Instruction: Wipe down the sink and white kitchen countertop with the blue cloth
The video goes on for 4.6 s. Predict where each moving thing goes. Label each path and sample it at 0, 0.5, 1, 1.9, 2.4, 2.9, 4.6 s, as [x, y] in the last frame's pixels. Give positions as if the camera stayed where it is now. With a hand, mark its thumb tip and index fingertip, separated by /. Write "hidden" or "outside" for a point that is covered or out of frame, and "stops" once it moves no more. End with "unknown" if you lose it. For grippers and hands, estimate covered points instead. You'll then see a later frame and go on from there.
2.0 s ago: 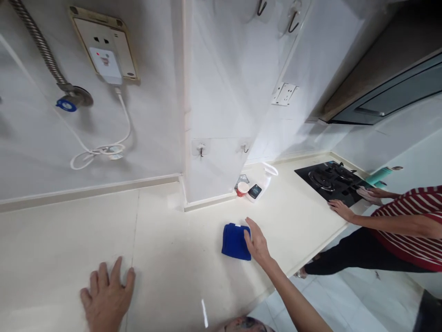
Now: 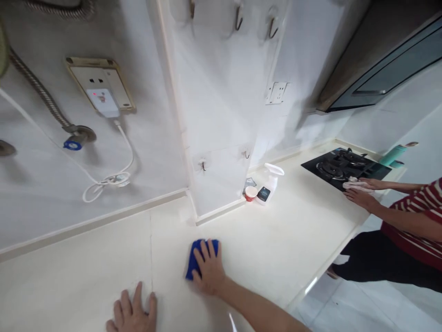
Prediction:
blue cloth: [202, 258] [209, 288] [211, 288] [219, 253] [222, 277] [223, 273] [177, 224]
left hand: [150, 295]/[138, 284] [166, 301]/[162, 290] [201, 294]/[193, 289] [213, 275]/[219, 267] [227, 273]/[222, 257] [233, 283]/[231, 262] [187, 223]/[187, 214]
right hand: [193, 270]/[197, 248] [225, 282]/[218, 263] [224, 280]/[221, 270] [224, 266]/[217, 254] [271, 273]/[263, 268] [271, 275]/[261, 266] unknown

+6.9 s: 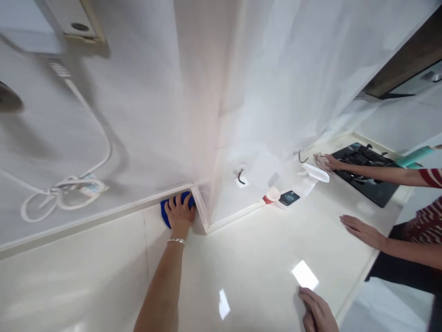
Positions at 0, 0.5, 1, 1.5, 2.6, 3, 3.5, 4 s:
blue cloth: [178, 208] [233, 292] outside hidden [266, 312] outside [229, 305] [242, 230]
left hand: [191, 207]/[189, 196] [249, 297]/[248, 271] outside/[257, 328] unknown

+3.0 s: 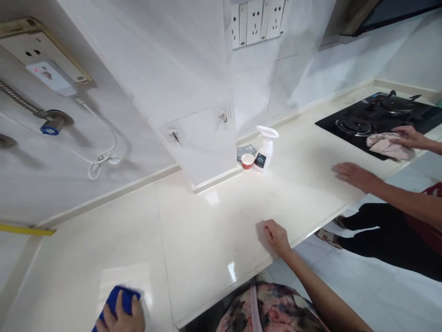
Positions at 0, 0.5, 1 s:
blue cloth: [117, 309] [207, 233] [222, 190]
left hand: [135, 294]/[119, 292] [216, 235]/[218, 221] [231, 193]/[234, 184]

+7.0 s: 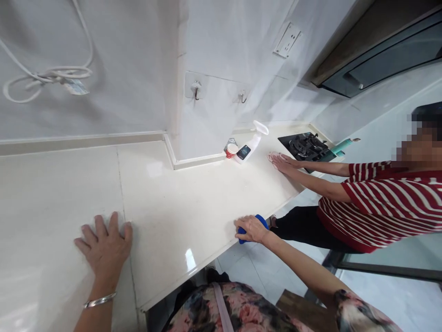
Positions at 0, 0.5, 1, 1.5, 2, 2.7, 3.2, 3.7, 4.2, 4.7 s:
blue cloth: [252, 228] [249, 227] [247, 228] [246, 232] [247, 230] [223, 244] [207, 230] [151, 298] [213, 217] [167, 236]
right hand: [236, 237]/[237, 229] [235, 237]/[235, 228] [230, 240]/[233, 227] [231, 241]/[232, 230] [232, 240]/[232, 231] [204, 261]/[205, 243] [199, 243]/[196, 225] outside/[123, 322] [208, 221]/[205, 212] [153, 255]/[148, 235]

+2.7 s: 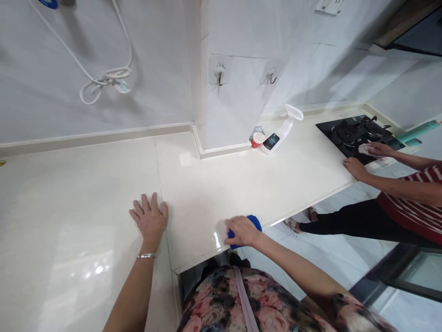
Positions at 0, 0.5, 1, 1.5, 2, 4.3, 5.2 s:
blue cloth: [244, 231] [231, 216] [185, 263] [238, 205] [195, 218] [226, 211] [226, 186]
right hand: [225, 243]/[227, 228] [221, 227]/[219, 210] [178, 291]/[162, 276] [230, 208]/[227, 199] [183, 230]/[179, 213] [229, 208]/[227, 196] [236, 176]/[235, 174]

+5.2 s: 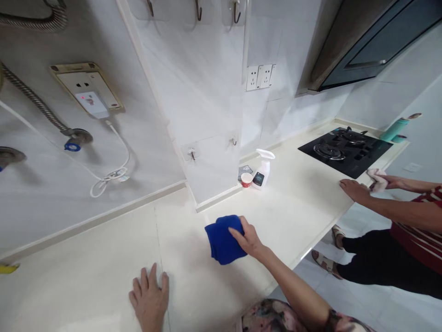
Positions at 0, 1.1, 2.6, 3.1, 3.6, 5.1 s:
blue cloth: [227, 239] [243, 235] [254, 212] [219, 222] [215, 241] [216, 254]
right hand: [230, 229]/[231, 225] [240, 228]/[233, 228] [244, 210]/[246, 199] [204, 230]/[208, 213] [248, 241]/[240, 237] [226, 268]/[221, 249]

